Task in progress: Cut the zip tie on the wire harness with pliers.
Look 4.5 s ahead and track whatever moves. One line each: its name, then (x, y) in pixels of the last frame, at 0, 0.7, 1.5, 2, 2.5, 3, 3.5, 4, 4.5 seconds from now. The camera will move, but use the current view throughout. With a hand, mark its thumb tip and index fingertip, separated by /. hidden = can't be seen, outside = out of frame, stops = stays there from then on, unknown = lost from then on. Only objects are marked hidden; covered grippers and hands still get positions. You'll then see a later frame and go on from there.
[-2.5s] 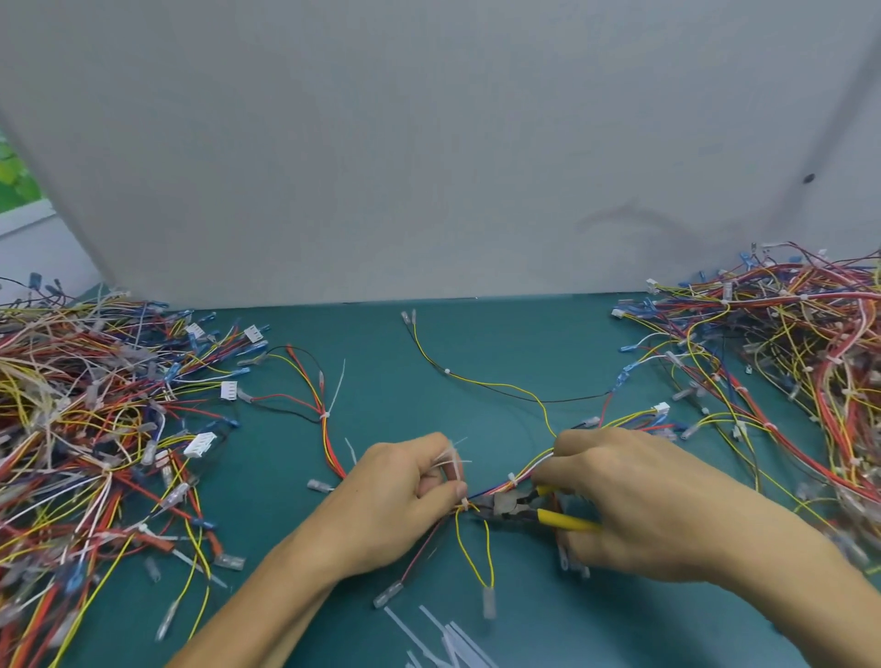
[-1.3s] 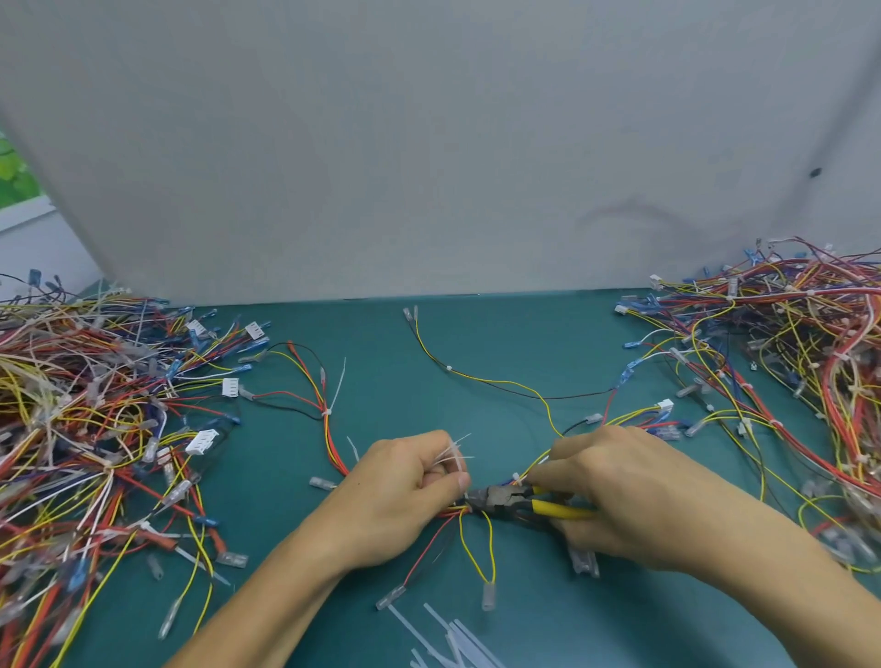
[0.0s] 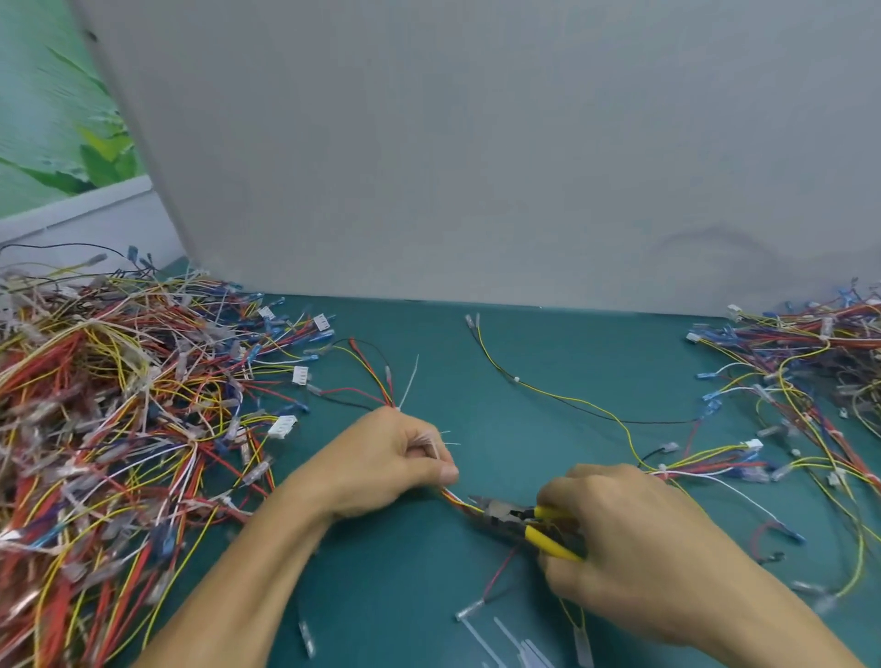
yellow-handled cutting pliers: (530, 528) (508, 509) (502, 519) (505, 462) (445, 424) (436, 423) (435, 422) (431, 425) (464, 410)
bunch of white zip tie tails: (431, 442) (426, 425) (431, 425) (338, 338) (391, 360) (389, 360) (388, 360) (385, 361) (386, 340)
left hand: (456, 472)/(449, 481) (462, 459)/(440, 462) (460, 461)/(441, 465) (355, 356)/(367, 364) (415, 382)/(414, 387) (415, 378)/(411, 386) (414, 377)/(408, 386) (412, 376)/(408, 384) (407, 355)/(403, 366)
right hand: (533, 540)/(566, 524) (511, 522)/(534, 508) (505, 530)/(527, 518) (505, 481)/(539, 484) (450, 439)/(476, 437) (439, 437)/(464, 432) (437, 433)/(464, 431) (432, 435)/(450, 431) (467, 423)/(487, 425)

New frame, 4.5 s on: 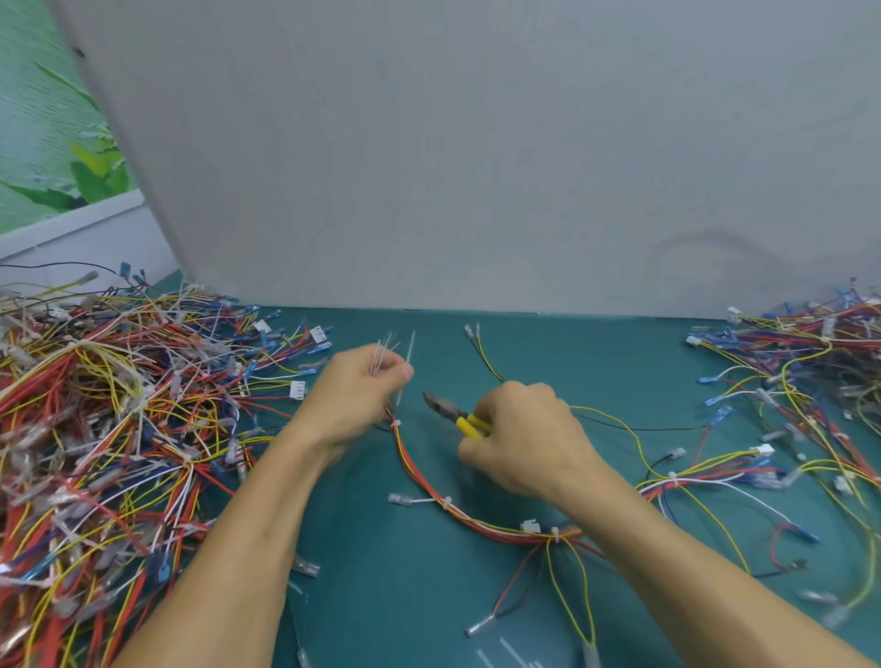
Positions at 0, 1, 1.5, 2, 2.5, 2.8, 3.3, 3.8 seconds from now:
yellow-handled cutting pliers: (465, 423) (674, 411) (618, 463) (670, 384) (709, 387) (724, 386) (782, 380) (804, 376)
multicolored wire harness: (534, 537) (534, 537) (526, 538) (570, 519) (563, 509) (552, 480) (573, 397) (585, 391)
left hand: (406, 368)/(403, 379) (533, 576)/(505, 582) (411, 438)/(394, 446) (489, 369)/(481, 342) (494, 362)/(495, 336) (457, 340)/(463, 315) (409, 321)/(412, 294) (425, 330)/(425, 300)
right hand: (469, 437)/(490, 438) (677, 430)/(678, 432) (625, 462)/(639, 454) (649, 383)/(669, 325) (638, 378)/(650, 335) (646, 374)/(665, 329) (706, 355)/(757, 343) (723, 351)/(774, 339)

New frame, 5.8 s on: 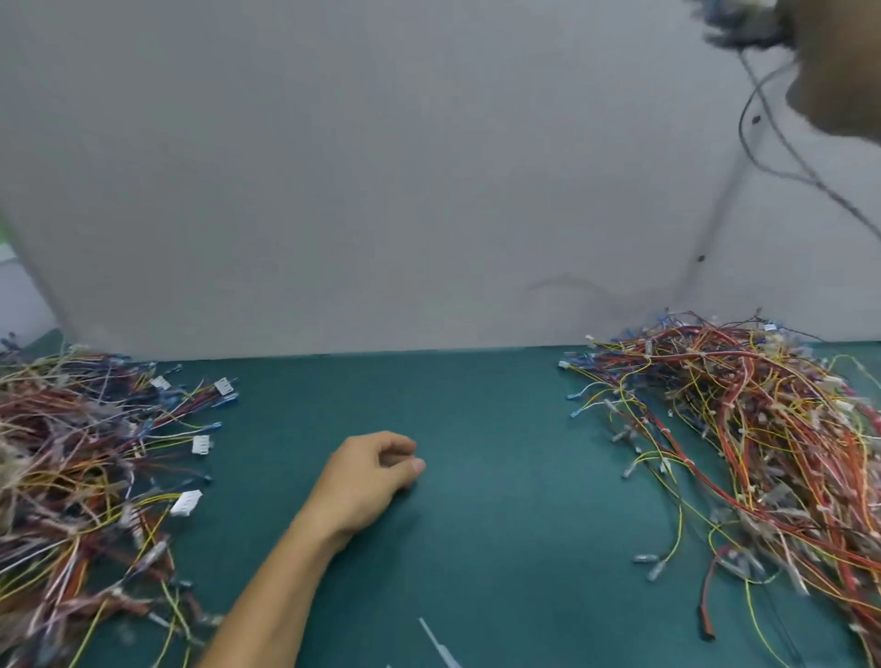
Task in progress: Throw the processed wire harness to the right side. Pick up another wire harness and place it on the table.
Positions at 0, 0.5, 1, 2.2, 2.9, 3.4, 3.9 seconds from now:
multicolored wire harness: hidden hidden hidden hidden (29, 322) (151, 285) (133, 273)

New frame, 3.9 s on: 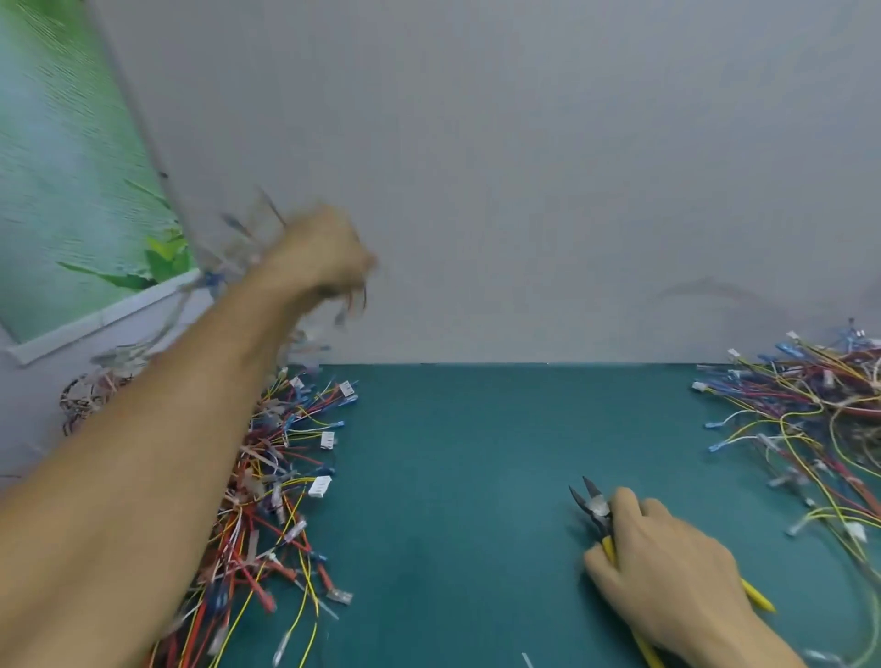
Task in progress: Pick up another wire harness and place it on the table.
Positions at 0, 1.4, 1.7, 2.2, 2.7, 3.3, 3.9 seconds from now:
yellow-handled cutting pliers: (606, 530) (656, 486) (677, 489) (751, 481) (742, 480) (731, 446) (465, 485)
multicolored wire harness: (282, 289) (542, 458) (562, 487) (616, 487) (617, 485) (608, 464) (599, 458)
left hand: (364, 246)/(353, 265) (403, 447)/(411, 433) (338, 477)/(313, 511) (363, 528)/(372, 501) (383, 606)/(377, 564) (428, 547)/(433, 538) (412, 547)/(424, 547)
right hand: (587, 527)/(610, 526) (633, 479)/(652, 476) (684, 498)/(686, 490) (746, 506)/(757, 495) (743, 502)/(749, 491) (733, 462)/(746, 460) (451, 495)/(469, 493)

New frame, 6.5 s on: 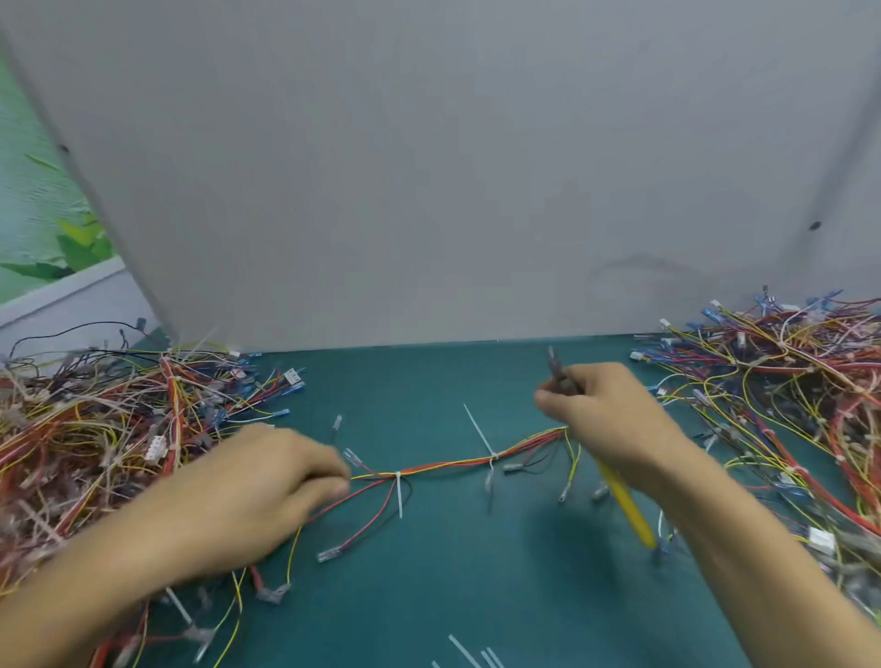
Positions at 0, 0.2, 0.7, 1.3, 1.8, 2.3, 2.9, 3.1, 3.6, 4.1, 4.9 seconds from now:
yellow-handled cutting pliers: (589, 434) (649, 407) (571, 431) (690, 410) (816, 468) (607, 450) (636, 452) (641, 448) (632, 412) (571, 428) (546, 408)
multicolored wire harness: (544, 437) (559, 431) (493, 455) (443, 527) (444, 525) (444, 527) (483, 481) (478, 482) (479, 482) (477, 494) (488, 493)
left hand: (358, 479)/(366, 468) (388, 468)/(392, 460) (383, 378)/(385, 381) (379, 445)/(397, 426) (371, 457)/(380, 419) (360, 449)/(341, 453) (367, 438)/(354, 446) (352, 433)/(355, 437) (351, 442)/(353, 442) (352, 444)/(353, 437) (364, 448)/(364, 443)
right hand: (536, 396)/(542, 410) (647, 420)/(649, 411) (564, 416)/(557, 416) (664, 406)/(667, 415) (770, 418)/(776, 429) (603, 463)/(614, 472) (629, 459)/(634, 460) (620, 470)/(616, 464) (612, 416)/(636, 431) (552, 395)/(568, 391) (502, 376)/(505, 378)

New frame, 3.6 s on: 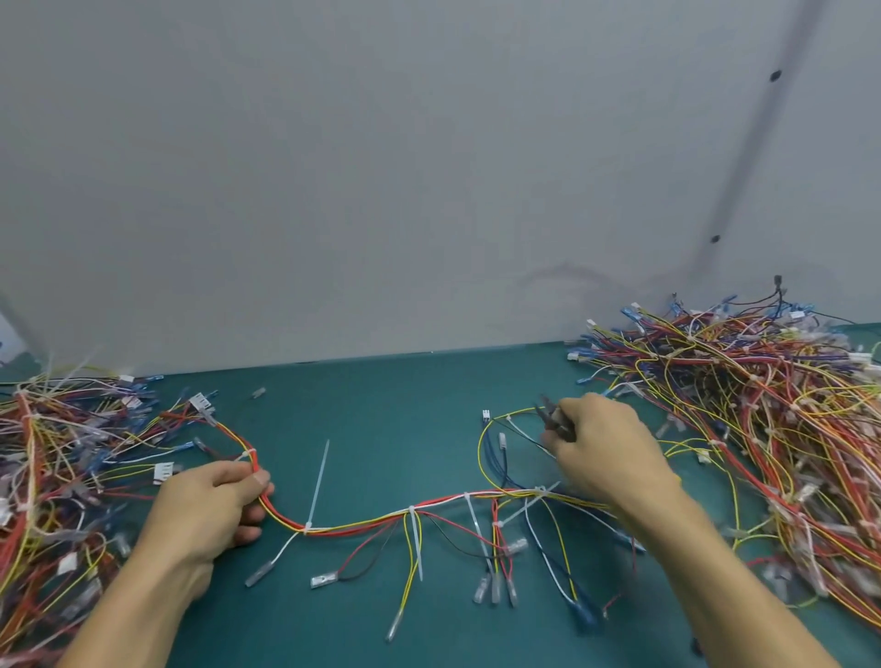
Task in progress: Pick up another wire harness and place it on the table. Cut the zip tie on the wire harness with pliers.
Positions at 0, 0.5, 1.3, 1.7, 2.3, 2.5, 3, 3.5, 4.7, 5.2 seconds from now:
yellow-handled cutting pliers: (562, 424) (505, 442) (478, 425) (545, 404) (542, 431) (599, 424) (625, 499) (545, 538) (583, 488) (620, 468)
multicolored wire harness: (410, 510) (409, 521) (420, 521) (423, 524) (428, 537) (428, 537) (422, 542) (437, 542) (428, 548) (427, 548)
left hand: (267, 475)/(268, 476) (268, 477)/(269, 470) (282, 481)/(281, 475) (281, 483)/(280, 487) (297, 516)/(274, 523) (301, 513)/(270, 523) (386, 477)/(382, 477) (442, 530)/(450, 526) (417, 407)/(414, 406) (420, 443)/(413, 442)
right hand: (543, 428)/(566, 443) (485, 408)/(501, 404) (432, 394)/(435, 396) (506, 399)/(512, 399) (486, 398)/(501, 411) (564, 345)/(556, 383) (562, 524)/(573, 462) (498, 568)/(507, 551) (576, 514)/(591, 512) (589, 512)/(616, 475)

